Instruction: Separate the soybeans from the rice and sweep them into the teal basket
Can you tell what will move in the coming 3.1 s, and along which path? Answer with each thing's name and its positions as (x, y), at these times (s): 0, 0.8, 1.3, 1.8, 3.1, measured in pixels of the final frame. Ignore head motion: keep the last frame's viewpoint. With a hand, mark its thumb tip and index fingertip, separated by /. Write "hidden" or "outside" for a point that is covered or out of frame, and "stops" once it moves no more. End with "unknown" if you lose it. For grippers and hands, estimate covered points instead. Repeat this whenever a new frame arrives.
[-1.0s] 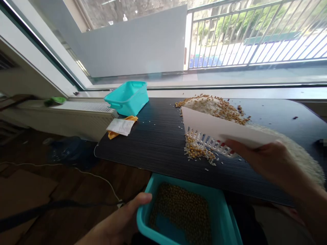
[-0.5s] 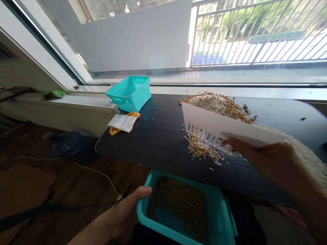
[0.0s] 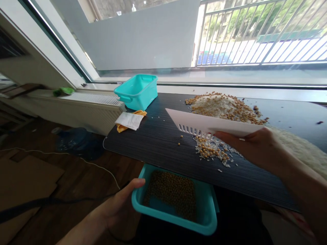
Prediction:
teal basket with soybeans: (175, 198) (174, 200) (178, 202) (177, 202) (188, 211)
white slotted plastic scraper: (211, 126) (231, 136) (241, 138) (229, 139) (236, 148)
left hand: (145, 177)/(158, 182) (143, 180)/(156, 183) (145, 181)/(158, 186) (145, 180)/(157, 189) (152, 185)/(165, 195)
right hand: (215, 136)/(217, 134) (232, 146)/(235, 148) (239, 149)/(247, 157) (226, 152)/(224, 146) (237, 158)/(231, 148)

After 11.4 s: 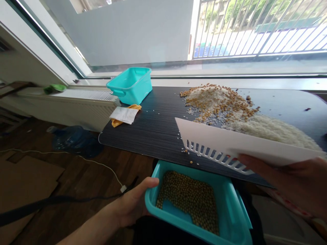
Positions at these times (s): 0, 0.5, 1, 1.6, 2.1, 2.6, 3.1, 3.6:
white slotted plastic scraper: hidden (238, 161) (254, 127) (244, 131) (259, 134) (243, 128) (223, 126) (240, 135)

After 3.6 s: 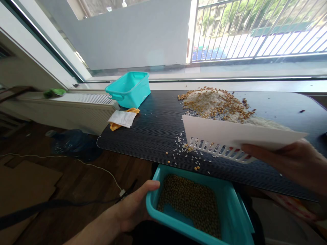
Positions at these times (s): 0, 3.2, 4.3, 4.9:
teal basket with soybeans: (197, 205) (181, 204) (185, 204) (185, 203)
white slotted plastic scraper: (236, 138) hidden (230, 145) (215, 146)
left hand: (159, 180)/(174, 189) (146, 180)/(159, 190) (149, 181)/(163, 189) (149, 180)/(165, 188)

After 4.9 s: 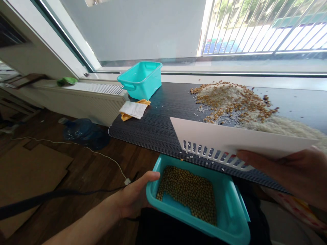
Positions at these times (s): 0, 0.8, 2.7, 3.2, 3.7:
teal basket with soybeans: (196, 197) (217, 205) (235, 212) stops
white slotted plastic scraper: (236, 143) (321, 140) (273, 136) (291, 148) (308, 155)
left hand: (160, 171)/(174, 180) (176, 179)/(192, 190) (189, 183)/(206, 197) (189, 182)/(205, 198) (190, 181)/(205, 194)
right hand: (235, 155)/(231, 150) (316, 151)/(318, 162) (288, 147)/(275, 145) (308, 161)/(290, 156) (315, 168)/(302, 166)

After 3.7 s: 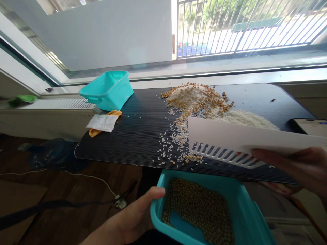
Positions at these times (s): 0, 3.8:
white slotted plastic scraper: (248, 143) (254, 156)
right hand: (250, 154)/(248, 152) (267, 173)/(267, 164)

